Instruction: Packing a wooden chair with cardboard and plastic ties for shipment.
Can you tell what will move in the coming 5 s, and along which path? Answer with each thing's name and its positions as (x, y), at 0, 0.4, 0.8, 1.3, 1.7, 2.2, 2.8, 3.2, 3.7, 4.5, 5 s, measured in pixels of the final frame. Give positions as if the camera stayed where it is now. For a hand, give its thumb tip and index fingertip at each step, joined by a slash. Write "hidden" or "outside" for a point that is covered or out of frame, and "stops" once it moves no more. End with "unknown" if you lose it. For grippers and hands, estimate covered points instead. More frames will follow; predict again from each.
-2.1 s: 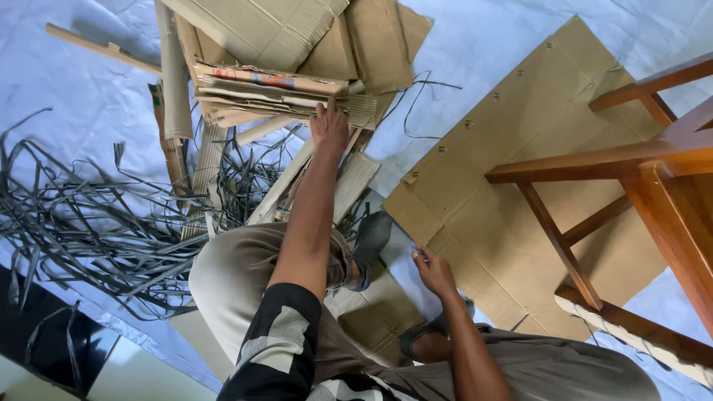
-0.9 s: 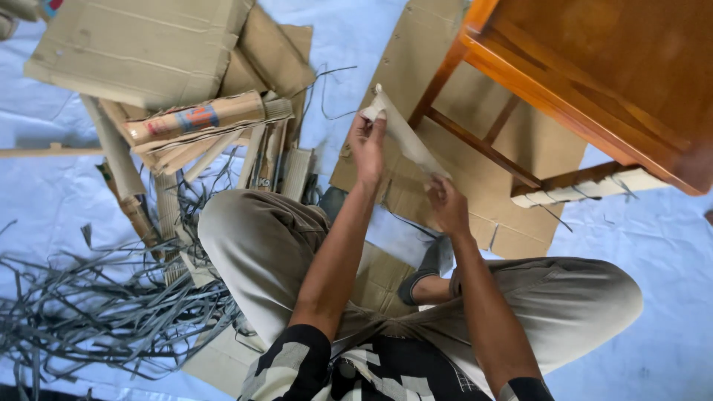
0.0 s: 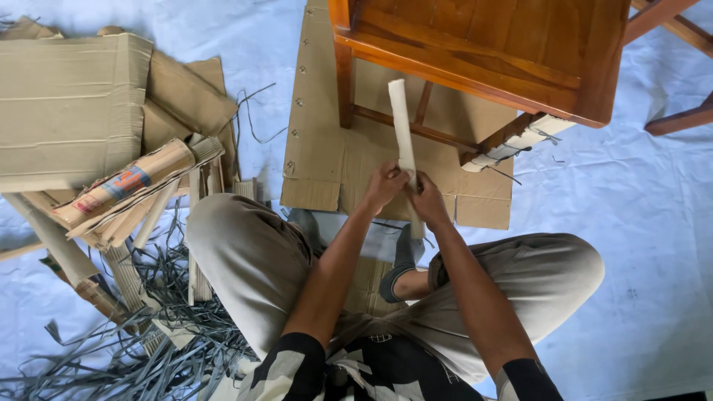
folded cardboard strip: (407, 156) (400, 172) (398, 151) (417, 137) (419, 133) (417, 137) (414, 136) (407, 144) (405, 148) (396, 149) (396, 149)
left hand: (408, 173)/(405, 171) (387, 180)/(392, 170) (387, 148)/(398, 144) (382, 126)/(386, 118) (385, 125)/(392, 108) (389, 136)/(389, 124) (382, 132)/(379, 123) (378, 140)/(375, 131) (377, 149)/(376, 138) (322, 198)/(322, 188) (305, 209)/(302, 204)
right hand: (400, 184)/(408, 174) (423, 175)/(426, 157) (439, 167)/(437, 162) (456, 154)/(460, 144) (455, 145)/(451, 128) (446, 151)/(446, 140) (441, 149)/(445, 143) (436, 155)/(436, 150) (435, 160)/(435, 154) (344, 168)/(345, 164) (318, 208)/(314, 206)

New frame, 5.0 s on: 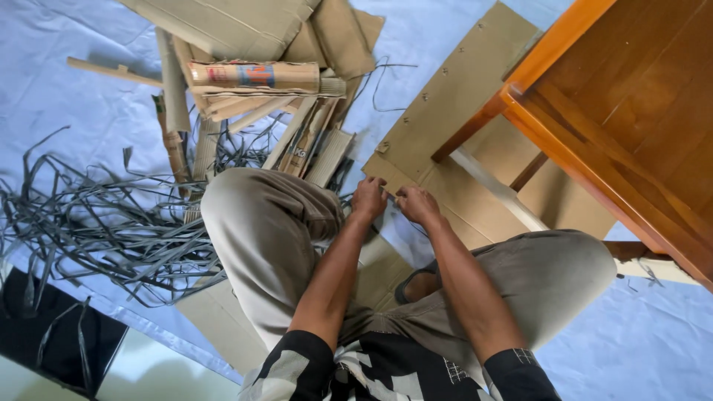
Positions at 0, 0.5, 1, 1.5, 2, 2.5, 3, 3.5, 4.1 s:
black plastic tie: hidden hidden (340, 215) (336, 219) (372, 190) (414, 191) (453, 222) (490, 238) (490, 252)
left hand: (385, 193)/(385, 186) (366, 204)/(363, 198) (334, 219)/(332, 214) (317, 203)/(314, 198) (373, 190)/(372, 182) (403, 176)/(380, 168) (447, 193)/(448, 189) (486, 232)/(492, 228) (495, 238)/(500, 233)
right hand: (400, 201)/(397, 196) (384, 208)/(382, 205) (352, 222)/(348, 217) (353, 226)/(352, 220) (372, 197)/(374, 187) (420, 197)/(423, 198) (458, 237)/(459, 238) (495, 246)/(494, 239) (495, 254)/(488, 256)

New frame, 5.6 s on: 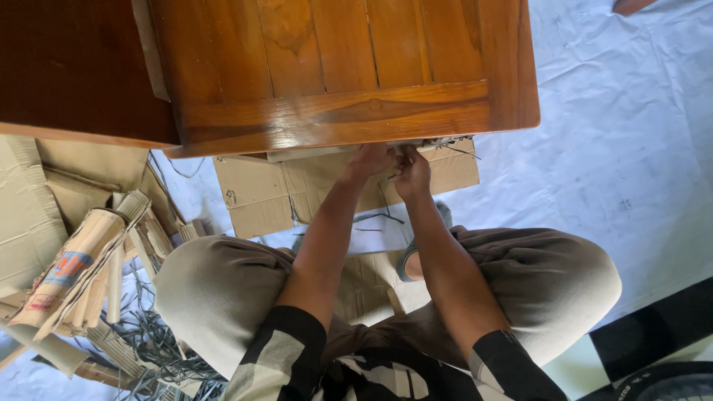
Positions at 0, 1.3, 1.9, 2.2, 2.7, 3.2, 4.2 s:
black plastic tie: (397, 166) (395, 170) (397, 167) (398, 158) (398, 143) hidden (393, 161)
left hand: (388, 151)/(386, 132) (391, 143)/(399, 133) (396, 140)/(394, 128) (396, 138)/(390, 126) (381, 131)/(381, 124) (396, 143)/(390, 138) (392, 147)/(390, 141)
right hand: (409, 142)/(404, 144) (410, 150)/(407, 151) (415, 141)/(411, 148) (410, 148)/(406, 151) (401, 140)/(401, 146) (413, 111)/(406, 113) (407, 158)/(402, 149)

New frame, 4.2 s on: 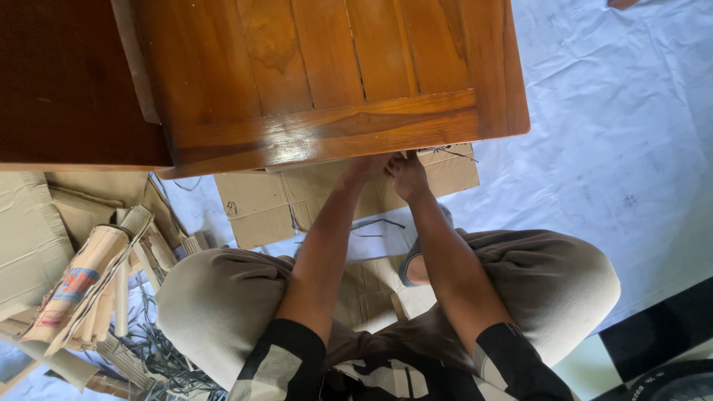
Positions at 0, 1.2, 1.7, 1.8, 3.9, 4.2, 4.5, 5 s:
black plastic tie: (392, 162) (402, 155) (400, 157) (402, 157) (401, 150) stops
left hand: (391, 148)/(388, 142) (388, 140)/(386, 137) (388, 147)/(381, 120) (388, 146)/(382, 120) (381, 145)/(389, 138) (389, 145)/(401, 139) (395, 154)/(393, 138) (361, 130)/(372, 124)
right hand: (406, 158)/(401, 149) (403, 158)/(404, 157) (408, 162)/(424, 145) (413, 163)/(427, 149) (403, 155)/(402, 154) stops

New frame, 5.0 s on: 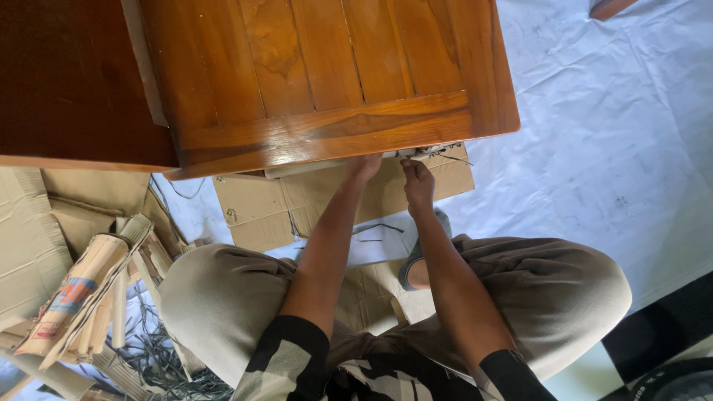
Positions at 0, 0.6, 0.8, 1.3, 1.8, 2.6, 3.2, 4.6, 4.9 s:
left hand: (359, 138)/(370, 133) (377, 143)/(380, 132) (379, 147)/(379, 135) (383, 153)/(385, 141) (369, 143)/(373, 140) (366, 142)/(377, 139) (384, 152)/(377, 155) (389, 152)/(381, 144) (389, 151)/(382, 142)
right hand: (408, 163)/(404, 165) (406, 167)/(401, 161) (405, 168)/(401, 162) (397, 158)/(396, 155) (400, 153)/(398, 158) (400, 153)/(400, 155) (394, 154)/(395, 152) (395, 162)/(398, 161) (398, 171)/(397, 168)

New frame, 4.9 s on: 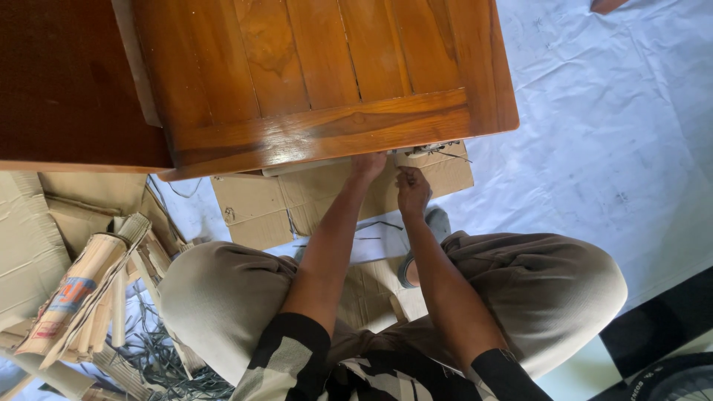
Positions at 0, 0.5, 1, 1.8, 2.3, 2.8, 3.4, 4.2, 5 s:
black plastic tie: (396, 159) (396, 158) (395, 162) (381, 152) stops
black plastic tie: (377, 222) (377, 222) (377, 222) (377, 222) (316, 221) (317, 220) (334, 192) (359, 182) (374, 192)
left hand: (390, 150)/(383, 140) (388, 150)/(380, 137) (385, 155)/(373, 135) (314, 227)/(312, 223) (257, 235)/(258, 228) (255, 225)/(256, 220) (310, 196)/(311, 192) (329, 171)/(333, 170) (343, 163)/(344, 158)
right hand: (399, 171)/(399, 168) (404, 175)/(404, 173) (401, 187)/(404, 182) (340, 211)/(341, 206) (315, 227)/(311, 220) (321, 229)/(321, 226) (309, 200)/(315, 199) (359, 198)/(360, 199) (369, 195)/(371, 200)

